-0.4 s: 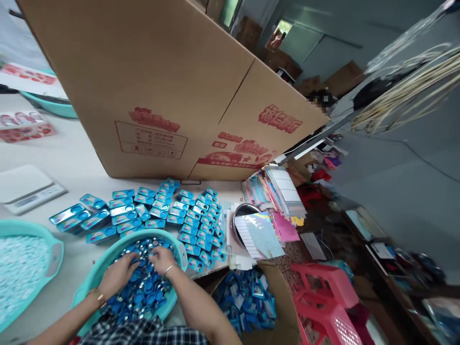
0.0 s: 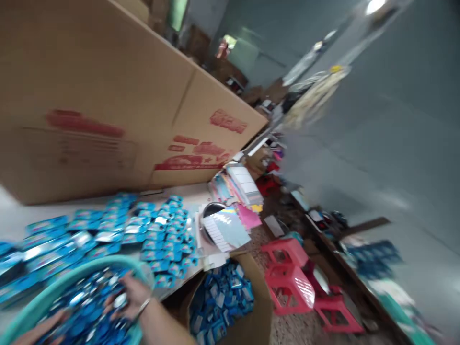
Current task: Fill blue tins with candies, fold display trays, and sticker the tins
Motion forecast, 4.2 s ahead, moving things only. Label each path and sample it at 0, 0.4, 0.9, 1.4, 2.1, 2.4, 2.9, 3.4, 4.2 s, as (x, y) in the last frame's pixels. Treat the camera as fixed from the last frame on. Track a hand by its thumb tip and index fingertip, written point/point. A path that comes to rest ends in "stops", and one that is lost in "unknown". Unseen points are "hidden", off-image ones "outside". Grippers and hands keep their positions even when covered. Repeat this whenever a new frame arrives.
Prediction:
handful of round blue foil candies: hidden hidden (152, 258) (149, 249) (152, 232) (153, 226) hidden hidden hidden
right hand: (120, 272)/(111, 290) (145, 268)/(145, 264) (174, 215)/(174, 211) (178, 213)/(177, 213) (168, 216)/(172, 215) (186, 219)/(186, 220) (191, 226)/(191, 224) (184, 225)/(188, 219) (189, 236)/(190, 236)

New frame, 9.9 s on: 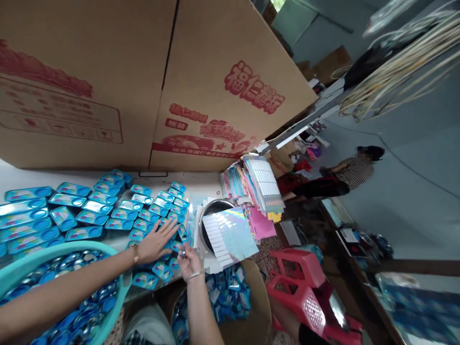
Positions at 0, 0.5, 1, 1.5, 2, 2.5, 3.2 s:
left hand: (172, 249)/(180, 227) (171, 269)/(179, 237) (170, 267)/(179, 237) (171, 267)/(181, 238) (171, 268)/(181, 238) (79, 295)/(81, 280) (48, 289)/(56, 281)
right hand: (183, 246)/(184, 244) (185, 243)/(182, 233) (185, 238)/(183, 240) (190, 246)/(192, 238) (186, 237)/(188, 235) (164, 253)/(166, 248) (82, 290)/(77, 288)

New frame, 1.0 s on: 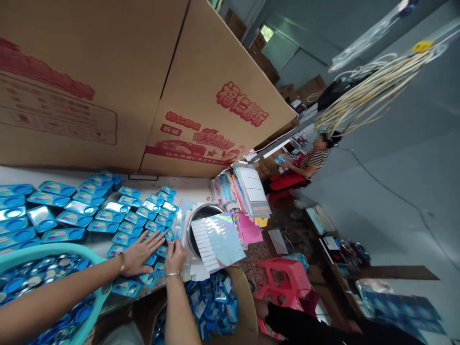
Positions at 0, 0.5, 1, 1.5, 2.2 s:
left hand: (155, 271)/(167, 240) (156, 271)/(168, 241) (156, 272)/(168, 241) (52, 302)/(55, 285) (16, 294)/(27, 286)
right hand: (172, 241)/(170, 244) (177, 249)/(180, 242) (173, 241)/(175, 239) (150, 256)/(152, 251) (57, 295)/(51, 293)

